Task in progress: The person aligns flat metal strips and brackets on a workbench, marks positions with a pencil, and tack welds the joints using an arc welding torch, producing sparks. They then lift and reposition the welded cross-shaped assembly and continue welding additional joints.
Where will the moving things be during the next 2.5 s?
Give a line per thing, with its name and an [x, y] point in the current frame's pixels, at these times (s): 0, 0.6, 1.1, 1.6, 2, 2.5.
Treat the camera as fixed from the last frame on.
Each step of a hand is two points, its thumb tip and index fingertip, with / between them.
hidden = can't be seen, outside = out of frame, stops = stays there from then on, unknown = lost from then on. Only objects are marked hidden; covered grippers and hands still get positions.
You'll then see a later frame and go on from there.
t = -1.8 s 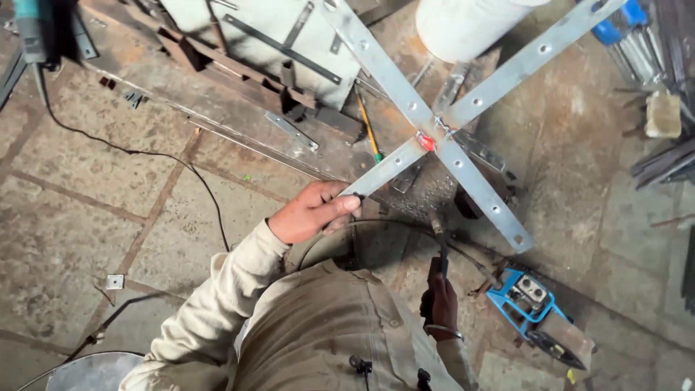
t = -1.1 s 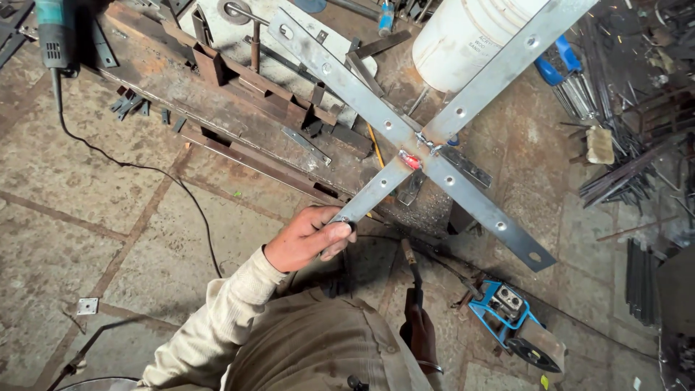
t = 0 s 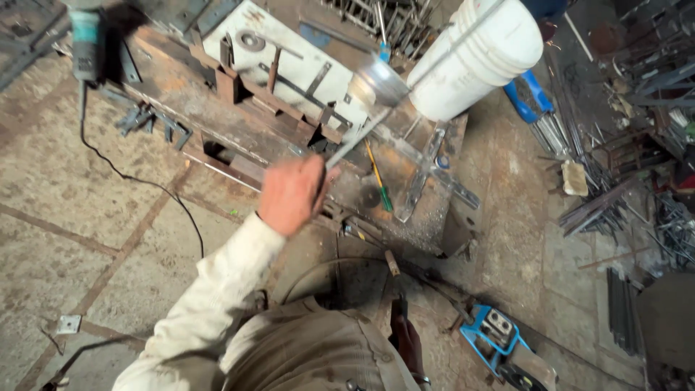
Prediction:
welded metal cross assembly: [389, 106] [393, 138] [419, 160] [420, 169] [419, 170] [414, 164]
left hand: [336, 172]/[313, 177] [367, 215]/[356, 205] [365, 229]/[341, 223] [366, 237]/[338, 231] stops

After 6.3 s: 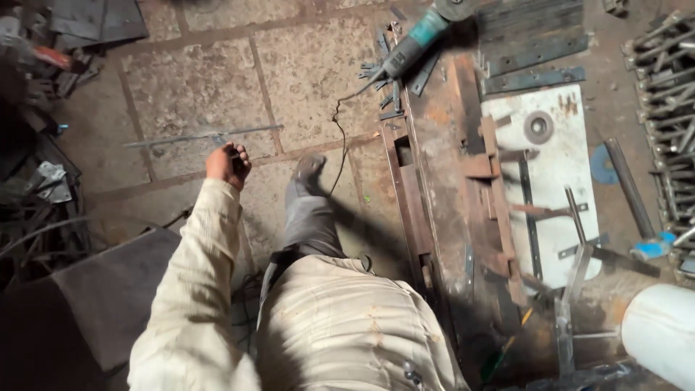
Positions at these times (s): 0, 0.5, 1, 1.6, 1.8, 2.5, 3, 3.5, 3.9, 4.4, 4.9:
welded metal cross assembly: [212, 136] [292, 128] hidden hidden hidden hidden hidden hidden hidden hidden hidden
welding torch: hidden hidden [414, 332] [355, 358] [344, 369] outside outside outside outside outside outside
left hand: [230, 146]/[233, 149] [302, 124]/[305, 123] [357, 122]/[348, 130] [332, 177]/[324, 176] [351, 169]/[344, 167] [417, 227]/[410, 221] [417, 244]/[410, 238] [424, 288]/[417, 277] [383, 284]/[376, 273] [394, 296]/[387, 282] [363, 283]/[357, 273]

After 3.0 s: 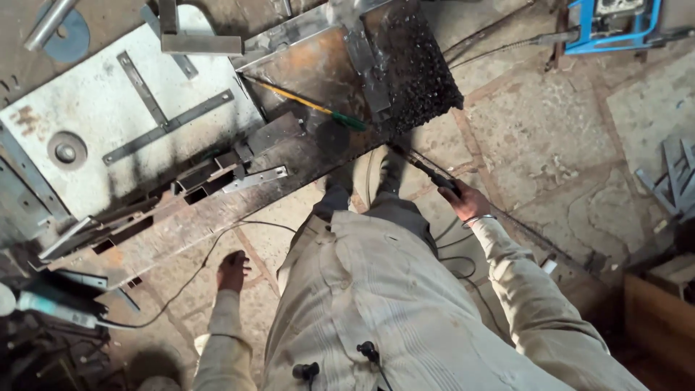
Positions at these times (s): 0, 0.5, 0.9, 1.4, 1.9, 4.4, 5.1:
welding torch: [430, 174] [411, 166] [413, 154] [416, 150] [414, 142] hidden hidden
T-shaped metal strip assembly: [167, 127] [167, 127] [167, 127] [167, 127] [167, 127] [68, 100] [352, 252]
left hand: [244, 251]/[246, 250] [269, 258]/[267, 255] [285, 284]/[283, 282] [285, 283]/[283, 280] [293, 296]/[292, 293] [23, 111]/[14, 111] [193, 238]/[163, 227]
right hand: [438, 190]/[446, 184] [425, 181]/[427, 168] [424, 170]/[427, 158] [429, 170]/[432, 157] [425, 158]/[430, 144] unknown

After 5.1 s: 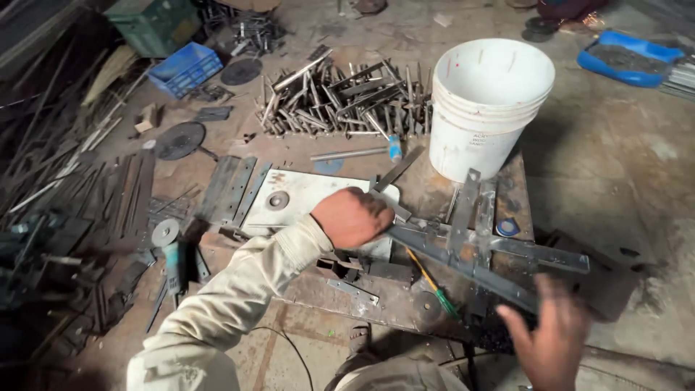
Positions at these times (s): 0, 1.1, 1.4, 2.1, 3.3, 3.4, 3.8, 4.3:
T-shaped metal strip assembly: [453, 258] [542, 289] [519, 293] [525, 300] [482, 324] [486, 327] [495, 333] [493, 324]
left hand: [378, 226]/[374, 213] [492, 273]/[497, 267] [515, 284]/[528, 291] [516, 285]/[533, 296] [487, 322]/[488, 327] [489, 325]/[488, 331] [477, 323]/[486, 323] [469, 314]/[481, 311]
right hand: [502, 308]/[544, 278] [577, 337]/[628, 347] [554, 340]/[598, 345] [562, 345]/[604, 354] [533, 379]/[559, 381] [532, 379]/[559, 381] [539, 382]/[565, 383] [551, 383]/[571, 365]

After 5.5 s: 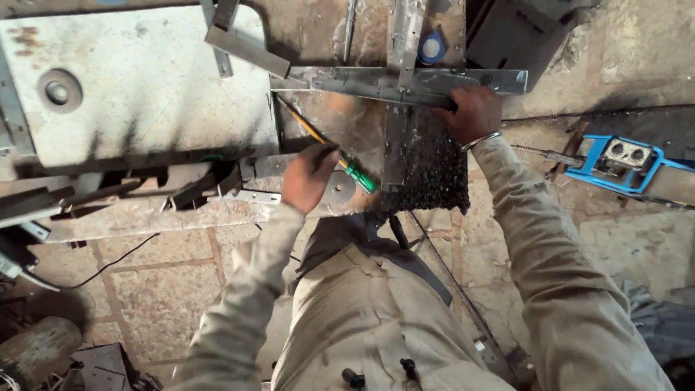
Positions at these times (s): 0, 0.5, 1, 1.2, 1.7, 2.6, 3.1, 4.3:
T-shaped metal strip assembly: [403, 93] [408, 66] [407, 68] [411, 72] [415, 73] [408, 73] [398, 81] [380, 65]
left hand: [336, 156]/[333, 147] [369, 93]/[368, 73] [367, 94]/[368, 76] [368, 93]/[369, 76] [366, 96]/[367, 77] [349, 96]/[353, 79] [356, 131]/[342, 92] [346, 148]/[338, 113]
right hand: [430, 113]/[450, 103] [434, 96]/[447, 77] [446, 119]/[465, 97] [441, 141]/[458, 124] [443, 122]/[472, 94] [437, 118]/[464, 85] [438, 125]/[464, 85] [449, 161]/[473, 119]

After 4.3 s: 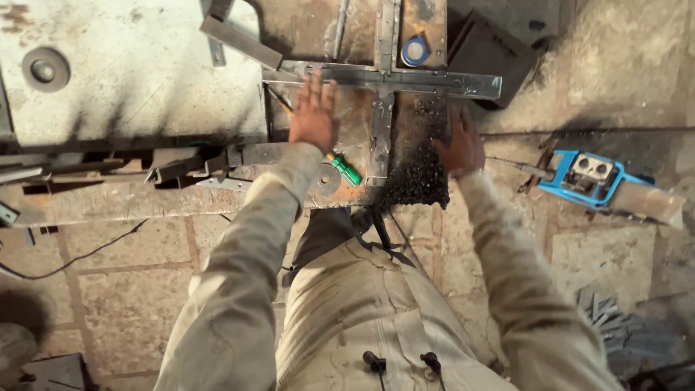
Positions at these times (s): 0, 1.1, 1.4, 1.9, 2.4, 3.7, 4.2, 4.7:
short flat metal strip with holes: [224, 184] [164, 197] [112, 210] hidden hidden [196, 246] [250, 239] [263, 228]
left hand: [336, 127]/[331, 91] [88, 228]/[87, 215] [65, 208]/[65, 198] [116, 212]/[114, 200] [148, 201]/[160, 178] [56, 316]/[94, 298] [136, 331]/[139, 289] [172, 271]/[203, 266]
right hand: [431, 145]/[454, 107] [282, 160]/[292, 135] [222, 75]/[232, 57] [252, 66]/[262, 55] [263, 165]/[263, 149] [238, 308]/[229, 282] [291, 282]/[281, 274] [305, 287]/[299, 280]

